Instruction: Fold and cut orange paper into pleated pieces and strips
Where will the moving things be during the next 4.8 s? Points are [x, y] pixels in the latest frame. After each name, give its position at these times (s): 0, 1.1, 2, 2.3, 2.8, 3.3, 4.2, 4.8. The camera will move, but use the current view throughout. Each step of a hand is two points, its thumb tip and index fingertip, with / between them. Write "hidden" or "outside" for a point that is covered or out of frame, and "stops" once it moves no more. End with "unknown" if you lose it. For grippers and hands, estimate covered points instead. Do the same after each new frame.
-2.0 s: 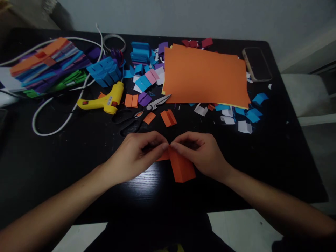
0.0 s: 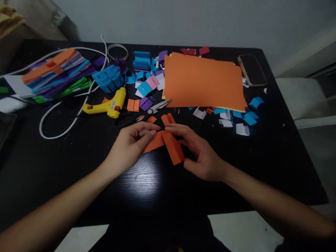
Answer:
folded orange paper strip: [167, 142] [177, 140] [179, 143] [180, 144] [172, 153] [163, 154] [162, 141] [169, 141]
left hand: [160, 131]/[161, 130] [163, 149]/[171, 138] [163, 147]/[168, 139] [162, 149]/[168, 138] [165, 150]/[170, 144] [173, 147]/[162, 139] [160, 141]/[160, 147] [167, 145]/[169, 139]
right hand: [183, 162]/[165, 131] [182, 134]/[181, 137] [185, 144]/[178, 138] [183, 144]/[182, 130] [182, 155]/[181, 134] [175, 150]/[170, 143] [170, 150]/[169, 141] [178, 142]/[177, 134]

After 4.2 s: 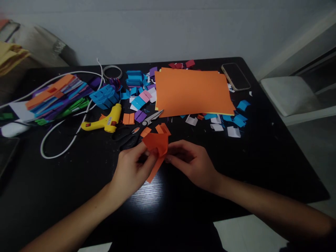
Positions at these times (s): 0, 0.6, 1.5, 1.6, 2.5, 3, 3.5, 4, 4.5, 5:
folded orange paper strip: [157, 151] [164, 151] [166, 160] [165, 162] [168, 166] [165, 163] [164, 164] [165, 163] [165, 164] [166, 168]
left hand: [156, 151]/[156, 157] [162, 154]/[164, 149] [162, 154]/[165, 147] [163, 154]/[164, 148] [156, 154]/[165, 148] [162, 155]/[162, 152] [162, 154]/[163, 152] [164, 154]/[164, 152] [162, 153]/[164, 153] [163, 156]/[165, 155]
right hand: [164, 159]/[163, 150] [172, 151]/[170, 143] [170, 158]/[171, 146] [171, 158]/[171, 149] [172, 148]/[168, 143] [167, 157]/[169, 149] [168, 154]/[167, 151] [168, 155]/[167, 151] [168, 155]/[168, 152] [168, 157]/[167, 156]

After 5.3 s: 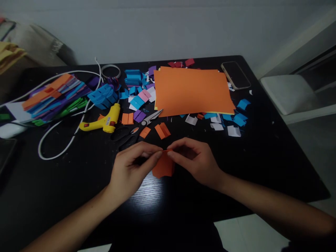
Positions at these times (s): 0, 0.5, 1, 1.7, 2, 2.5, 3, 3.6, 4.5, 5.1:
folded orange paper strip: [164, 165] [164, 167] [163, 167] [162, 166] [163, 169] [161, 166] [166, 172] [167, 166] [168, 162] [161, 164]

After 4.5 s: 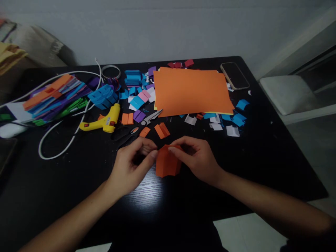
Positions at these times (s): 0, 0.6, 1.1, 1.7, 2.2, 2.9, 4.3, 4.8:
folded orange paper strip: [167, 162] [160, 163] [160, 156] [161, 154] [162, 156] [164, 159] [163, 156] [165, 154]
left hand: [157, 151]/[157, 152] [162, 154]/[161, 152] [156, 150]/[158, 147] [157, 149]/[156, 150] [159, 150]/[159, 145] [159, 149]/[158, 152] [161, 159]/[161, 162] [156, 149]/[159, 149]
right hand: [169, 150]/[168, 149] [167, 152]/[166, 151] [171, 146]/[170, 144] [168, 150]/[172, 148] [167, 151]/[167, 149] [167, 151]/[167, 152] [165, 159]/[166, 141] [172, 146]/[168, 145]

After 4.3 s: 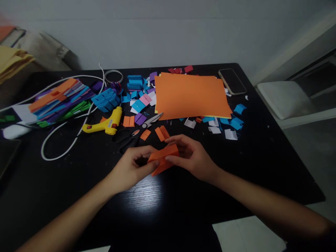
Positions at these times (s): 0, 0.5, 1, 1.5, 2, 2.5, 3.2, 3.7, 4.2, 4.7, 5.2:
folded orange paper strip: [163, 158] [165, 156] [165, 159] [163, 158] [163, 140] [163, 142] [165, 154] [164, 150] [166, 148] [166, 150] [167, 154]
left hand: [161, 161]/[161, 164] [157, 151]/[160, 151] [155, 161]/[162, 161] [157, 152]/[156, 155] [152, 144]/[152, 146] [162, 154]/[156, 147] [155, 155]/[162, 158] [159, 159]/[160, 154] [164, 158]/[161, 150] [161, 159]/[162, 159] [161, 159]/[163, 158]
right hand: [165, 161]/[166, 144] [172, 148]/[168, 148] [165, 156]/[164, 152] [168, 152]/[168, 154] [178, 138]/[173, 135] [166, 155]/[172, 145] [174, 153]/[167, 154] [166, 160]/[171, 154] [168, 158]/[181, 156] [165, 162]/[165, 153] [166, 158]/[165, 155]

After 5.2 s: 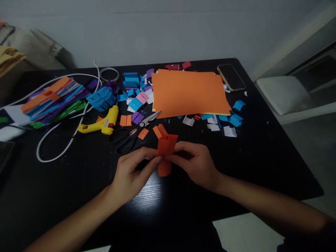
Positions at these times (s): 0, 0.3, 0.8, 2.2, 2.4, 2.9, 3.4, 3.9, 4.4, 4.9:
folded orange paper strip: [165, 153] [167, 153] [164, 145] [161, 159] [164, 162] [165, 165] [165, 168] stops

